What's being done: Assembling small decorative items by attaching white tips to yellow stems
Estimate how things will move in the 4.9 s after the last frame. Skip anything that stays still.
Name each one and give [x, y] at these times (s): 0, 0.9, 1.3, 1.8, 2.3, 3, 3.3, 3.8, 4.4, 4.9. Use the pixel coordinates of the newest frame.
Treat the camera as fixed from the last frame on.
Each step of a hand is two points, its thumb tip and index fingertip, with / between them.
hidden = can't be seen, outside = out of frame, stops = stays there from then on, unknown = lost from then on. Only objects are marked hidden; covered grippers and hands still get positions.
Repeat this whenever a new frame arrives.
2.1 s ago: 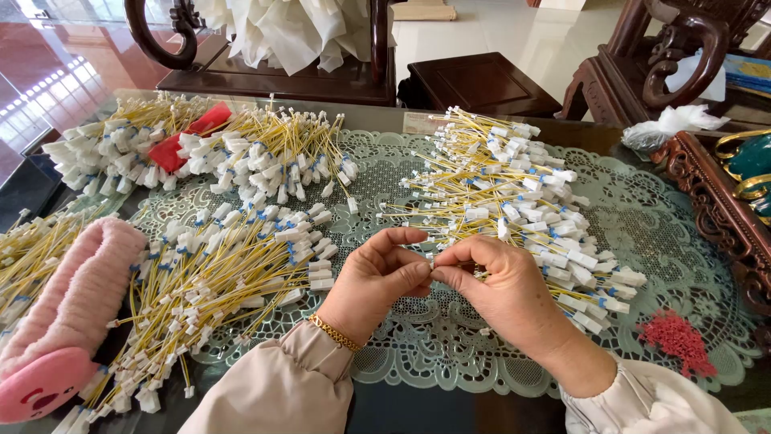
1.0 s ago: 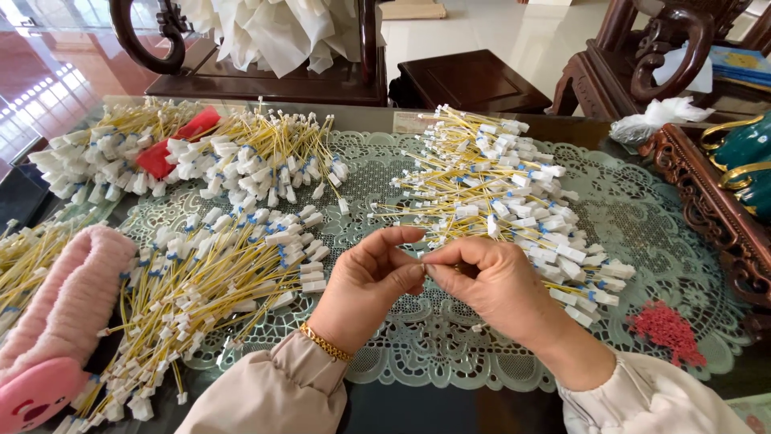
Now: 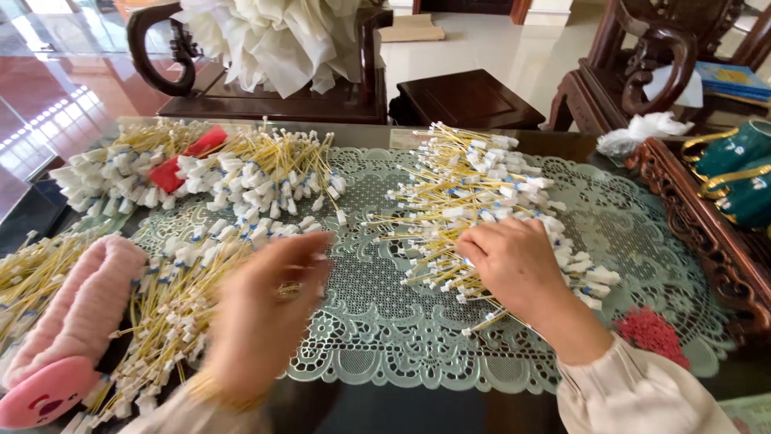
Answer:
yellow stem with white tips: hidden [424, 256] [428, 266] [423, 269] [425, 268] [426, 271] [432, 263] [402, 251] [401, 257] [406, 263]
left hand: [326, 273]/[331, 238] [404, 267]/[405, 270] [384, 266]/[386, 269] [382, 266]/[381, 258] [384, 260]/[385, 260] [386, 264]/[387, 264] [392, 266]/[402, 257] [402, 259]/[409, 259] [398, 259]/[400, 270] [402, 269]/[407, 272]
right hand: [458, 243]/[466, 261] [459, 262]/[448, 266] [588, 277]/[583, 248] [658, 369]/[636, 338] [639, 359]/[620, 339] [610, 347]/[617, 352] [596, 328]/[595, 326] [405, 251]/[399, 260] [406, 264]/[400, 253] [409, 268]/[404, 264]

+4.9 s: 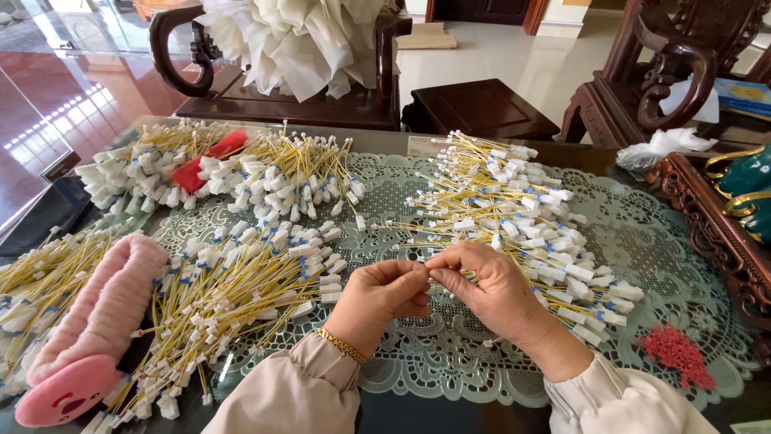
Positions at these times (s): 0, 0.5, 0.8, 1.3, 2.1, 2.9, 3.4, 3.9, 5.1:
yellow stem with white tips: [429, 269] [432, 270] [426, 272] [425, 274] [425, 272] [349, 251] hidden hidden hidden
left hand: [424, 275]/[429, 278] [413, 269]/[419, 265] [413, 270]/[420, 267] [417, 271]/[415, 258] [414, 268]/[411, 253] [306, 265]/[306, 253] [283, 266]/[287, 243] [389, 260]/[401, 237] [419, 285]/[434, 279]
right hand: [433, 274]/[428, 270] [433, 274]/[430, 266] [432, 277]/[431, 270] [431, 276]/[424, 271] [431, 278]/[423, 274] [524, 211]/[516, 200] [510, 232]/[504, 229] [460, 235]/[455, 228] [556, 306]/[546, 289]

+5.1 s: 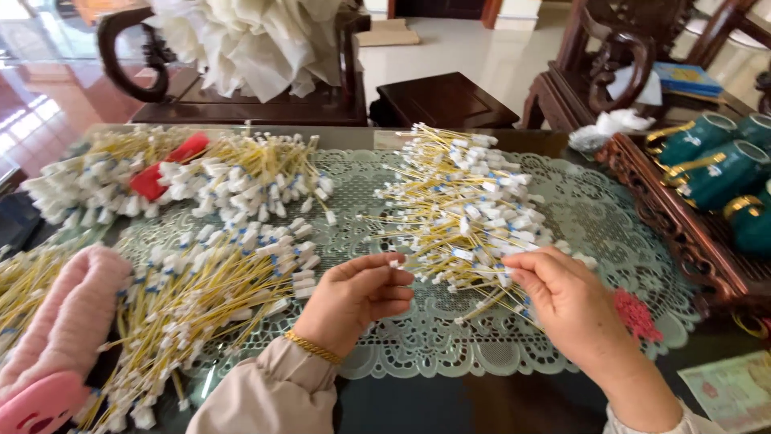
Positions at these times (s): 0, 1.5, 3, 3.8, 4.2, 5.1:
yellow stem with white tips: [440, 268] [436, 278] [435, 277] [398, 259] stops
left hand: [389, 269]/[403, 263] [381, 269]/[388, 266] [386, 269]/[394, 266] [399, 264]/[405, 267] [398, 265]/[401, 271] [384, 266]/[383, 251]
right hand: [515, 276]/[507, 262] [586, 316]/[586, 301] [588, 301]/[591, 301] [401, 257]/[404, 267] [398, 262]/[399, 267] [399, 268]/[398, 264]

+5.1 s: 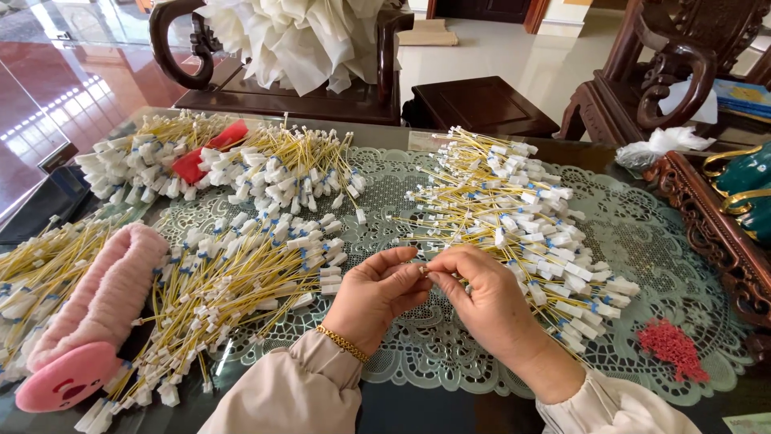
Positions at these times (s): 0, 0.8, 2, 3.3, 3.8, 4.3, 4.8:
left hand: [414, 270]/[413, 255] [418, 275]/[413, 258] [425, 280]/[420, 260] [387, 266]/[393, 245] [411, 265]/[419, 249] [420, 256]/[428, 246] [421, 261]/[421, 254]
right hand: [431, 275]/[431, 271] [430, 281]/[430, 275] [440, 284]/[432, 283] [509, 209]/[504, 205] [483, 216]/[485, 221] [486, 249]/[485, 247] [500, 249]/[501, 248]

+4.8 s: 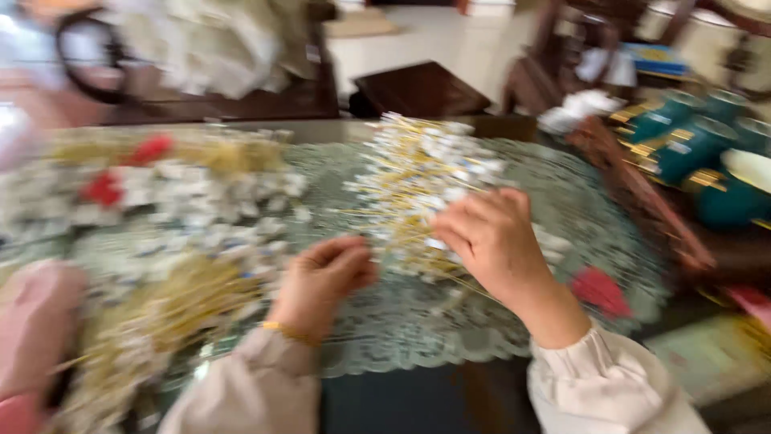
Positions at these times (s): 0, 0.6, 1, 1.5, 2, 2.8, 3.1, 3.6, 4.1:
yellow stem with white tips: [399, 237] [394, 241] [394, 246] [394, 249] [395, 245] [400, 241] [374, 247] [375, 253] [377, 256]
right hand: [435, 228]/[435, 227] [602, 316]/[580, 297] [594, 317]/[588, 304] [566, 301]/[564, 303] [562, 303]/[566, 304] [436, 269]/[429, 256] [377, 261]/[374, 254] stops

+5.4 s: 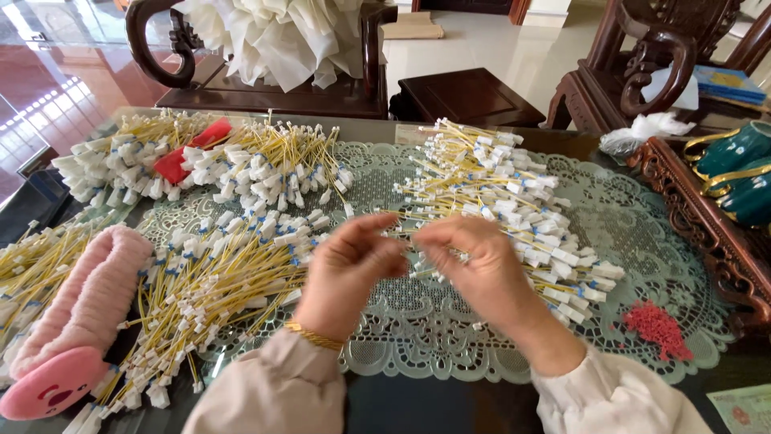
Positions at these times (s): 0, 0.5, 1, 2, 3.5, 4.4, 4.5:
left hand: [398, 244]/[400, 220] [167, 284]/[160, 268] [228, 244]/[235, 232] [358, 244]/[363, 228] [391, 268]/[396, 257] [397, 273]/[402, 264] [396, 273]/[401, 264]
right hand: [424, 247]/[411, 244] [493, 229]/[487, 229] [463, 223]/[432, 229] [460, 217]/[448, 201] [653, 363]/[642, 341] [610, 325]/[615, 328] [611, 323]/[614, 330]

